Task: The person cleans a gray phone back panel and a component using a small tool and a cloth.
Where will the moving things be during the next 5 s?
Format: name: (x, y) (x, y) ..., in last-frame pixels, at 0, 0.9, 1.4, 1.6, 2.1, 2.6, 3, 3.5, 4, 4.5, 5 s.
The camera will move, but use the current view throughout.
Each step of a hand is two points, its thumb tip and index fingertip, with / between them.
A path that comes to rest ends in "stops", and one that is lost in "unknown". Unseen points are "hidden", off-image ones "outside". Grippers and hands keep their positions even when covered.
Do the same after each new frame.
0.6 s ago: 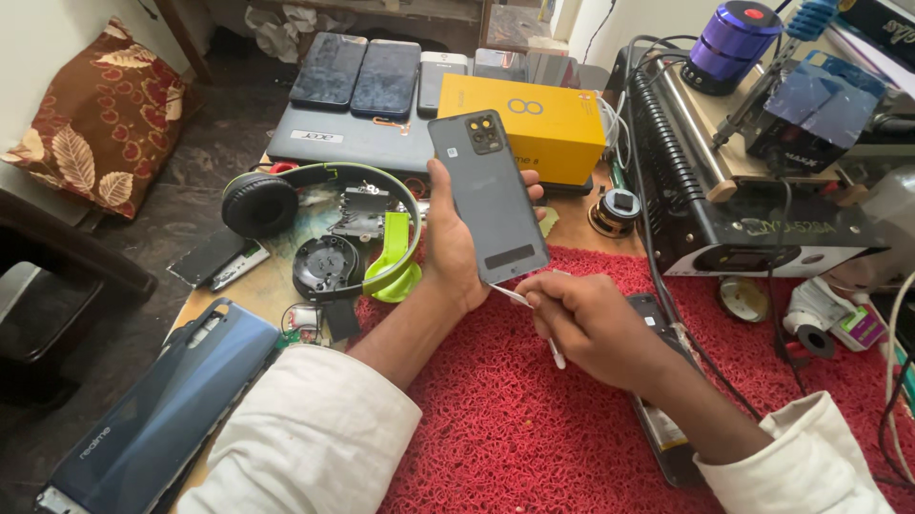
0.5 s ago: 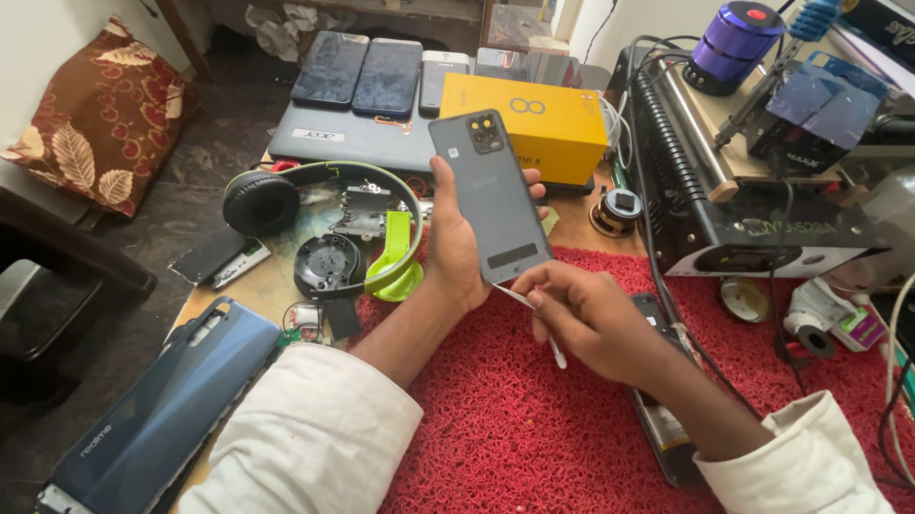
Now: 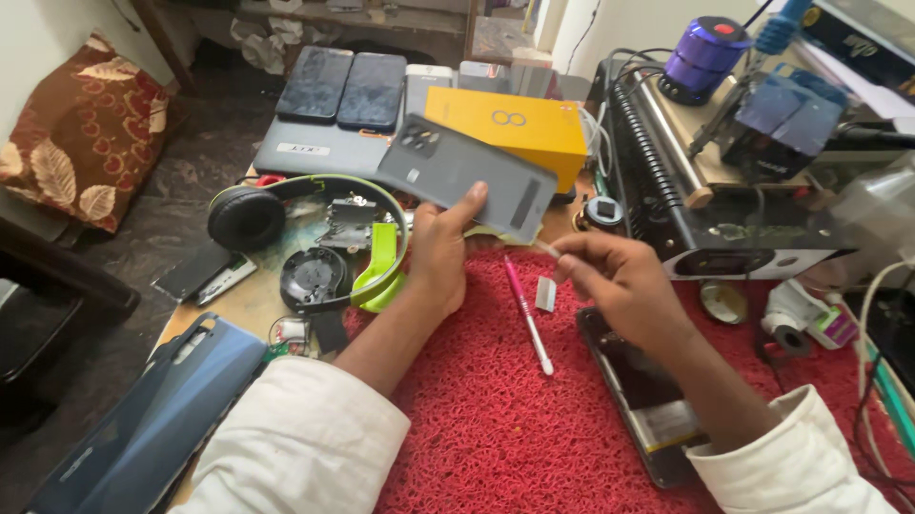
small thin metal tool: (549, 250) (580, 239) (588, 238) (588, 241) (571, 236) (572, 235) (572, 233) (570, 239) (566, 241) (566, 241) (579, 249)
left hand: (479, 187)/(486, 187) (504, 199)/(500, 185) (506, 200)/(504, 187) (502, 199)/(500, 187) (502, 199)/(500, 185) (504, 202)/(502, 187) (504, 201)/(502, 184) (514, 208)/(510, 193) (514, 212)/(511, 196) (516, 213)/(512, 199) (522, 217)/(517, 200)
right hand: (563, 267)/(551, 253) (585, 251)/(586, 240) (585, 250)/(583, 236) (585, 254)/(589, 231) (579, 247)/(581, 234) (579, 247)/(583, 234) (581, 245)/(582, 234) (587, 250)/(574, 246) (580, 258)/(575, 248) stops

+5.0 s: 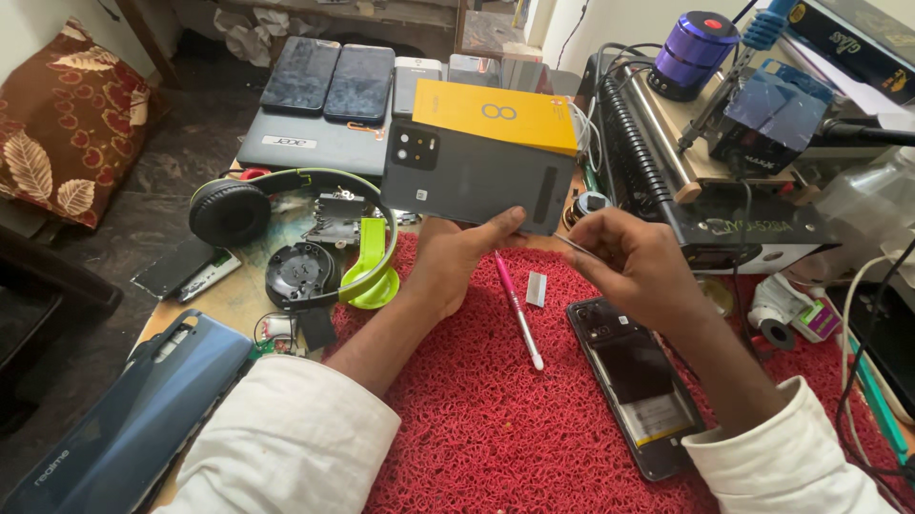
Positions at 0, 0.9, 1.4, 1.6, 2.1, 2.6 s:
gray phone back panel: (478, 177) (483, 182) (580, 309) stops
small thin metal tool: (575, 246) (566, 244) (562, 250) (550, 251) (551, 246) (545, 253)
light green cloth: (516, 232) (516, 232) (516, 232) (516, 232) (531, 254) (531, 262)
left hand: (518, 213)/(512, 195) (520, 219)/(517, 206) (486, 204)/(472, 211) (471, 236)/(465, 227) (517, 234)/(530, 219) (519, 246)/(520, 242)
right hand: (572, 255)/(571, 243) (573, 257)/(573, 248) (572, 265)/(567, 254) (565, 269)/(559, 257) (563, 256)/(549, 248) (560, 265)/(559, 251)

